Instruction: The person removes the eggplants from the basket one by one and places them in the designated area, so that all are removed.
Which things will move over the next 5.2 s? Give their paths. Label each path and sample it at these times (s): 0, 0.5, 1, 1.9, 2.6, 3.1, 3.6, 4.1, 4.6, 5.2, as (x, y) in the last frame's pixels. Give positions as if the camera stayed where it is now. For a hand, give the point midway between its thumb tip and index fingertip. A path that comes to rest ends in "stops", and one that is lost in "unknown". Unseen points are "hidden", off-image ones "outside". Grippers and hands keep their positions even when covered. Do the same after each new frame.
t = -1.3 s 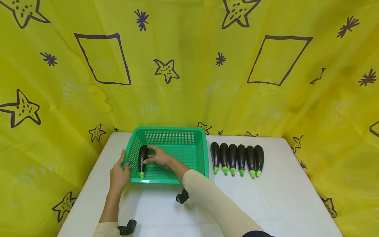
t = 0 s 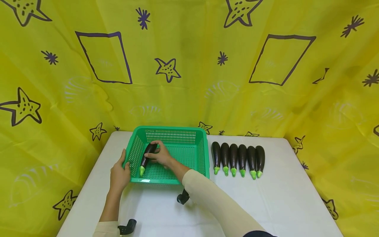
dark purple eggplant: (147, 157) (153, 154) (157, 154) (168, 155) (176, 152) (186, 151) (203, 151) (217, 151) (232, 154) (251, 158)
right hand: (151, 150) (155, 147) (161, 146) (171, 146) (180, 143) (190, 141) (205, 145) (220, 146) (235, 149) (254, 153)

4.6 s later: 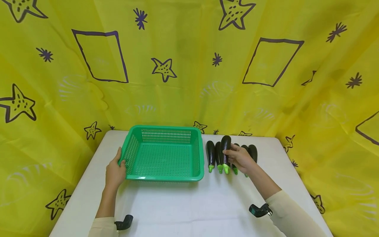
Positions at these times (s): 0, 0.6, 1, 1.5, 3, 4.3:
dark purple eggplant: (226, 153) (244, 156) (254, 156) (261, 157) (262, 158) (267, 160)
right hand: (229, 148) (247, 151) (256, 151) (265, 153) (266, 154) (271, 157)

